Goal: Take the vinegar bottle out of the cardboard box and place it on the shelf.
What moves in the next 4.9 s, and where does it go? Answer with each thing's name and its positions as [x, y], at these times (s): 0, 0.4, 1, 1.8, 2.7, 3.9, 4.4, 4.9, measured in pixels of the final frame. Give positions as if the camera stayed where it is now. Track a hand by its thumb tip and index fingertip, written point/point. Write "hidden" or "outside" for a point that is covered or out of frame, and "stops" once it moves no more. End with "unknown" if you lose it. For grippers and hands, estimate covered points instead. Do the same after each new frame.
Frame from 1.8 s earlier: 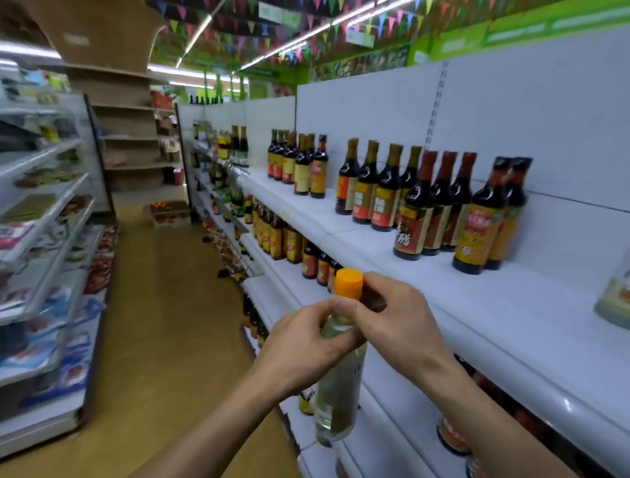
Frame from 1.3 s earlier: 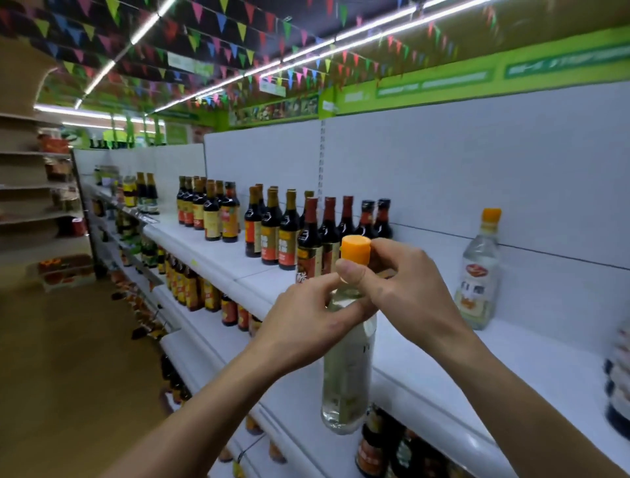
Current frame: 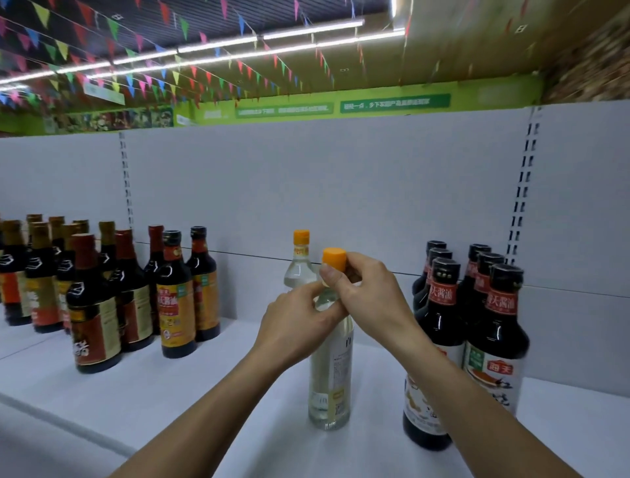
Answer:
clear vinegar bottle with orange cap: [332, 345] [328, 327] [332, 316] [343, 307] [336, 303] [331, 301] [331, 301] hidden
clear vinegar bottle with orange cap: [300, 281] [300, 281] [300, 281] [308, 299] [307, 298] [297, 298] [297, 298] hidden
left hand: [353, 292]/[348, 287] [344, 282]/[335, 283] [345, 278]/[329, 277] [307, 307]/[296, 293] [312, 325]/[298, 295] [292, 292]/[270, 265] [159, 338]/[145, 305] outside
right hand: [322, 264]/[331, 279] [337, 278]/[338, 262] [307, 325]/[344, 310] [341, 316]/[349, 299] [326, 324]/[342, 301] [311, 298]/[325, 266] [162, 342]/[159, 314] outside

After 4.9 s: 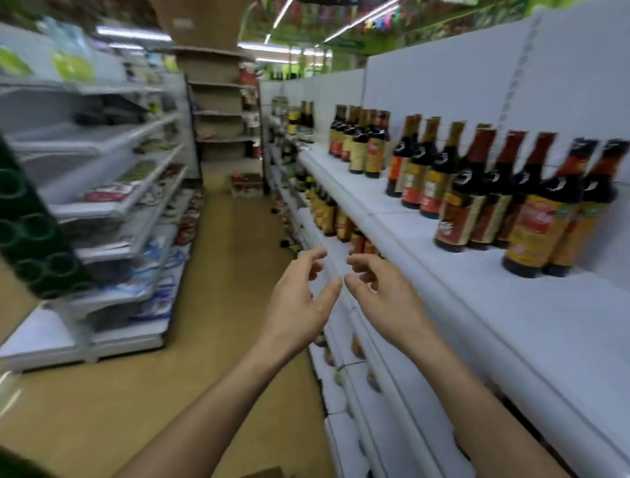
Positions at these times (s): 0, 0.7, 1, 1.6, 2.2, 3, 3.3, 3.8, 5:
clear vinegar bottle with orange cap: hidden outside outside outside outside outside outside [275, 458] [411, 272]
left hand: [339, 272]/[326, 245] [237, 386]/[232, 369] [248, 445]/[243, 433] outside outside outside outside [284, 476]/[272, 443] [431, 290]/[419, 259]
right hand: [347, 271]/[346, 255] [246, 381]/[250, 371] [254, 433]/[255, 424] outside outside outside outside [268, 430]/[272, 431] [397, 258]/[430, 211]

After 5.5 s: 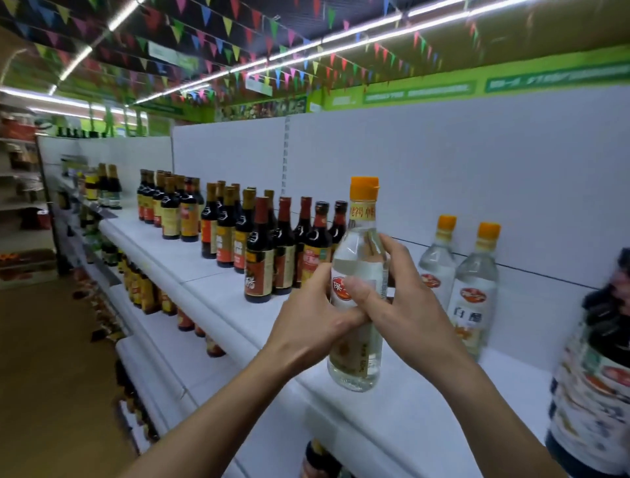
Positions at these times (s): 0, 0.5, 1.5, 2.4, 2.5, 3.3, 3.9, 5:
clear vinegar bottle with orange cap: [358, 290] [428, 316] [418, 301] [422, 297] [421, 296] [419, 290] [420, 290] [416, 286]
left hand: [375, 302]/[363, 277] [449, 323]/[426, 306] [441, 322]/[418, 296] [427, 356]/[418, 300] [427, 355]/[417, 300] [418, 346]/[415, 297] [419, 347]/[414, 300] [417, 329]/[390, 271]
right hand: [347, 276]/[369, 228] [416, 299]/[437, 260] [405, 297]/[438, 268] [406, 329]/[428, 309] [405, 329]/[426, 312] [408, 324]/[429, 311] [411, 326]/[432, 314] [421, 304]/[446, 281]

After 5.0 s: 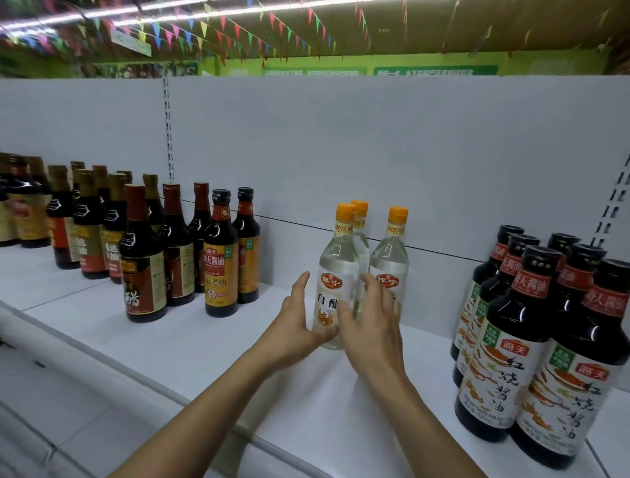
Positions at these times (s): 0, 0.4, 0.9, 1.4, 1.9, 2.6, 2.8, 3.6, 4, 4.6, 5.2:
left hand: [341, 325]/[308, 266] [250, 293]/[228, 256] outside outside outside outside outside outside outside outside outside
right hand: [343, 299]/[364, 270] [255, 300]/[262, 270] outside outside outside outside outside outside outside outside outside

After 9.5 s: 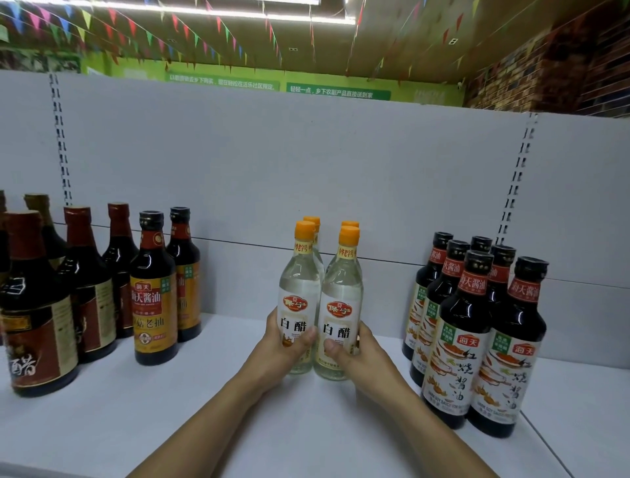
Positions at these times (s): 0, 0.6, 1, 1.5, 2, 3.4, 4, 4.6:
left hand: [316, 329]/[296, 306] [319, 330]/[299, 305] [323, 334]/[287, 291] [319, 302]/[265, 256] [80, 393]/[18, 347] unknown
right hand: [325, 342]/[335, 323] [326, 342]/[337, 318] [330, 336]/[343, 318] [348, 281]/[363, 246] [89, 365]/[96, 306] unknown

